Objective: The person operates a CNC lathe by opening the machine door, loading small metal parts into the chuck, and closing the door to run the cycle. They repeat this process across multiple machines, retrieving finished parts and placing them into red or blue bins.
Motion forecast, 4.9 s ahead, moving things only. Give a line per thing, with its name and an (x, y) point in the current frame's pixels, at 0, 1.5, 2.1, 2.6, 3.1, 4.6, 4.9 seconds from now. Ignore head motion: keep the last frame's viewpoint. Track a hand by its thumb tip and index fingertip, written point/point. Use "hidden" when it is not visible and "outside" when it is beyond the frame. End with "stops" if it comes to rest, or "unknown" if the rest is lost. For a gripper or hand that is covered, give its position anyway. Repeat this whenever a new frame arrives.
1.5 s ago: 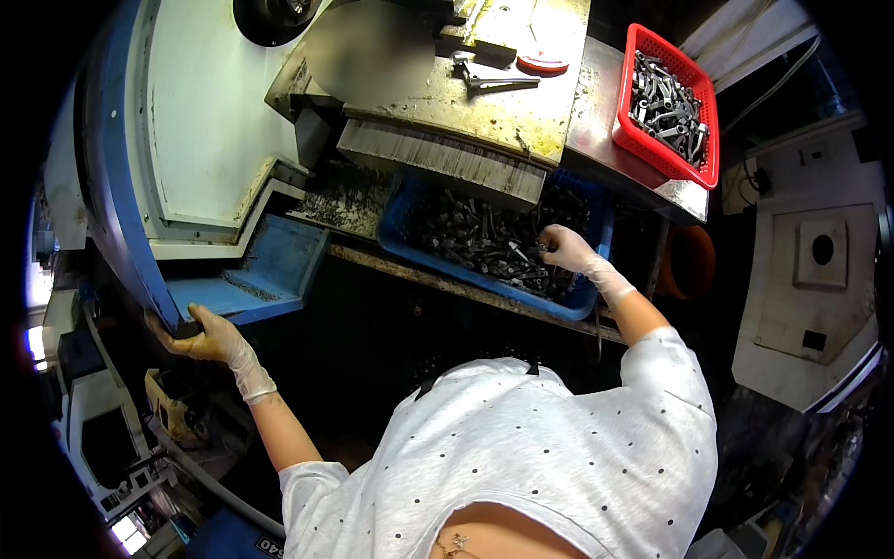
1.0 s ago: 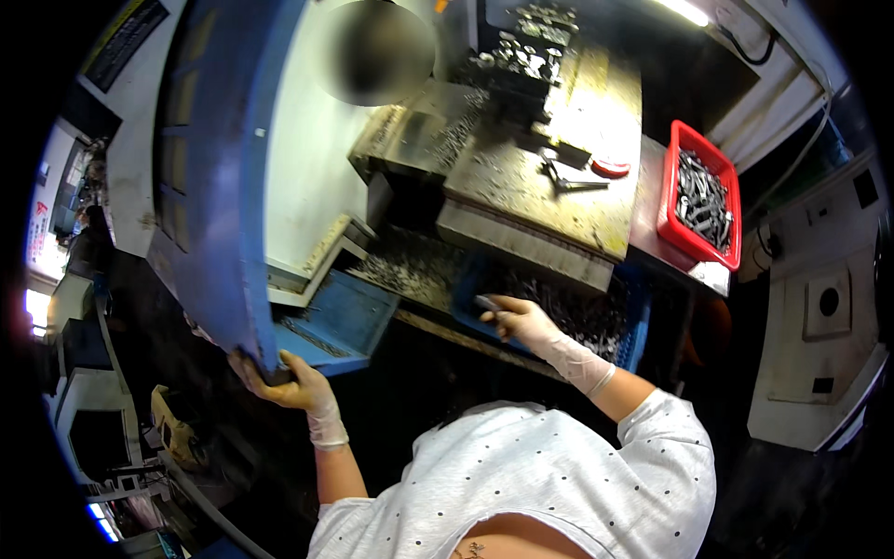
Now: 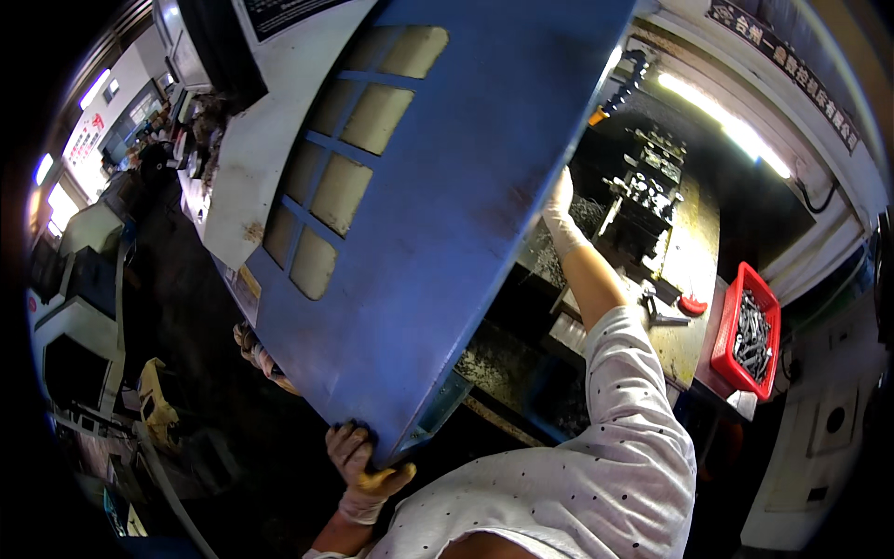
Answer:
left hand: (405, 461)/(359, 446) (233, 176)/(201, 141) (253, 165)/(195, 139) (245, 211)/(197, 174) (226, 460)/(219, 447) (187, 169)/(183, 162) (185, 139)/(176, 132)
right hand: (533, 173)/(549, 160) (533, 165)/(544, 154) (540, 470)/(540, 457) (439, 480)/(441, 468) (387, 362)/(397, 352) (220, 158)/(221, 157) (224, 109)/(224, 110)

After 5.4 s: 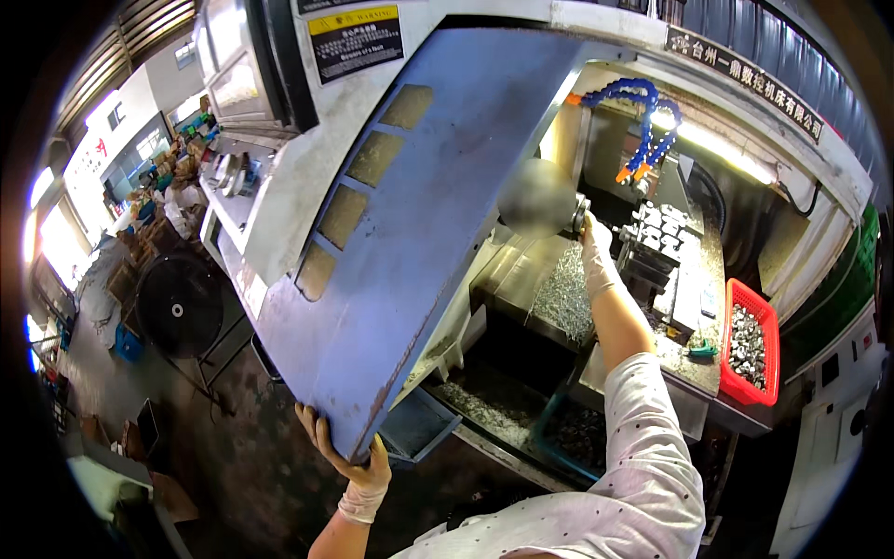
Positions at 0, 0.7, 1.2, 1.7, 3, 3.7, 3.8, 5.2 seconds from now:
small shiny metal fitting: (585, 217) (753, 313) hidden hidden hidden hidden hidden hidden
teal air gun with hose: hidden hidden hidden (727, 486) (583, 243) (729, 478) (706, 492) hidden
left hand: (364, 435)/(319, 421) (346, 424)/(294, 411) (327, 413)/(281, 399) (347, 417)/(299, 396) (350, 425)/(301, 399) (345, 421)/(290, 398) (346, 417)/(291, 395) (341, 440)/(290, 427)
right hand: (584, 210)/(580, 220) (749, 303)/(745, 310) (669, 492)/(696, 482) (721, 493)/(717, 475) (555, 245)/(551, 251) (722, 471)/(721, 465) (704, 487)/(701, 485) (575, 210)/(573, 208)

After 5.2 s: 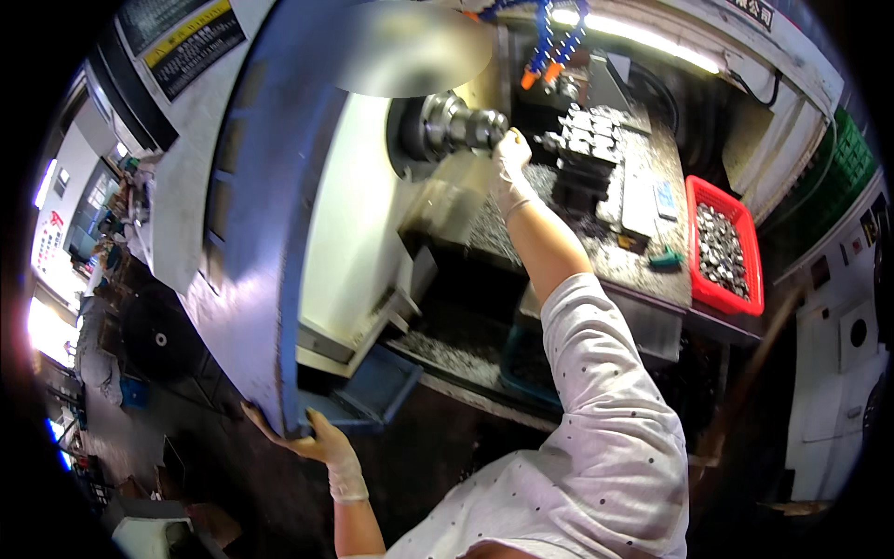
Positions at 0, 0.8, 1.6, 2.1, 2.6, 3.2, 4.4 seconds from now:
left hand: (301, 414)/(249, 412) (160, 297)/(136, 279) (147, 197)/(145, 169) (349, 541)/(343, 537) unknown
right hand: (509, 129)/(508, 128) (503, 122)/(526, 126) (499, 135)/(517, 131) (426, 515)/(414, 507) outside outside unknown

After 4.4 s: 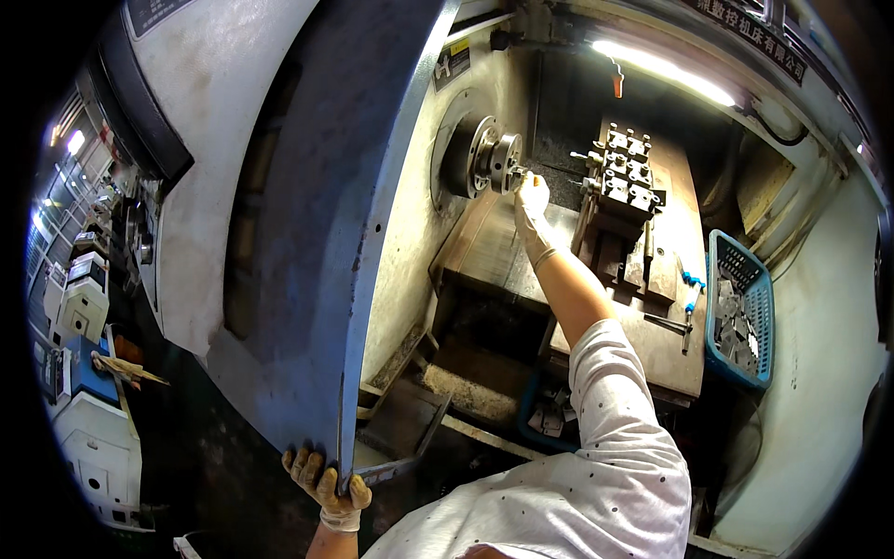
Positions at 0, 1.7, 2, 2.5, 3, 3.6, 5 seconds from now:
flat metal plate: (522, 176) (510, 188) (510, 194) (503, 188) (513, 193) (534, 121) (509, 178)
left hand: (351, 482)/(328, 465) (510, 144)/(499, 130) (512, 142)/(502, 133) (510, 140)/(502, 139) (506, 149)/(501, 133) (514, 150)/(507, 133) (492, 203)/(480, 190)
right hand: (530, 171)/(523, 179) (486, 196)/(488, 203) (484, 209)/(487, 217) (473, 223)/(479, 221) (529, 190)/(521, 192) (532, 134)/(536, 129) (501, 190)/(512, 159)

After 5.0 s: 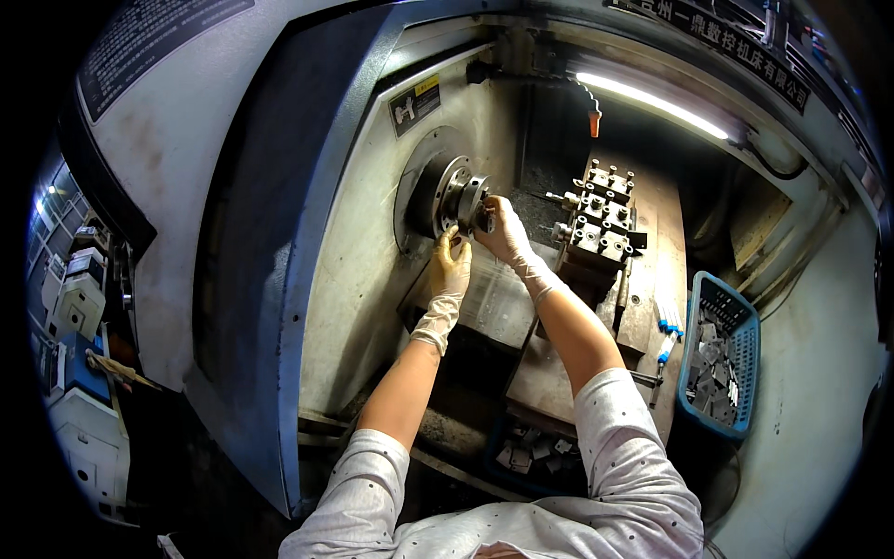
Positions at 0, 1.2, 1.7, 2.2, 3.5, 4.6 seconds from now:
left hand: (466, 244)/(456, 230) (466, 271)/(453, 250) (474, 275)/(461, 256) (475, 269)/(462, 251) (478, 216)/(471, 208) (523, 434)/(516, 430)
right hand: (477, 231)/(489, 198) (481, 227)/(492, 199) (478, 227)/(490, 198) (516, 200)/(512, 190) (482, 200)/(491, 201) (717, 462)/(728, 451)

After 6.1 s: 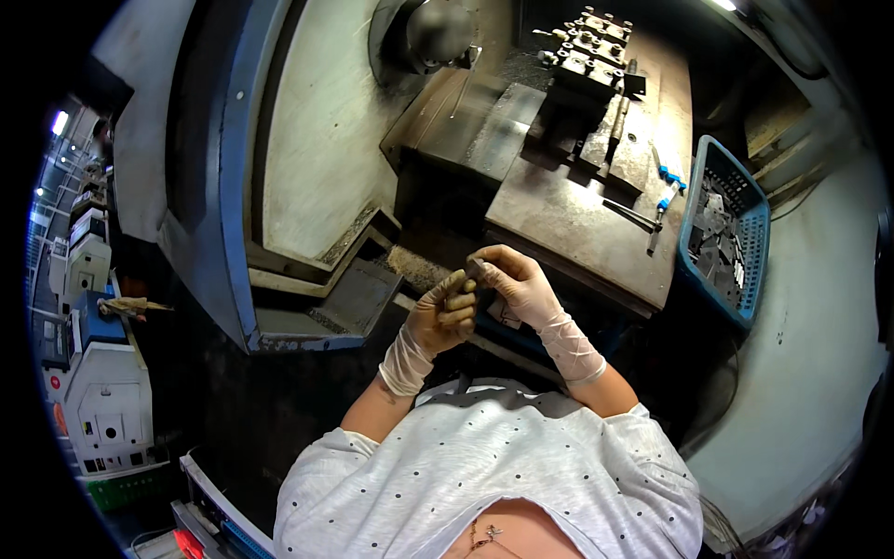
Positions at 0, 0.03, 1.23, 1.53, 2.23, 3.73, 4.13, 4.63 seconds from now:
flat metal plate: (475, 271) (479, 274) (611, 334) (607, 338) (598, 339) (583, 333) (577, 328) hidden
left hand: (453, 271)/(464, 285) (457, 264)/(468, 276) (457, 41)/(441, 41) (449, 40)/(433, 43) (448, 50)/(432, 57) (436, 37)/(429, 22) (438, 38)/(434, 25) (449, 32)/(443, 21)
right hand: (483, 268)/(476, 260) (495, 263)/(488, 253) (613, 338)/(608, 328) (610, 341)/(605, 333) (602, 342)/(595, 334) (587, 335)/(582, 327) (582, 333)/(576, 325) unknown

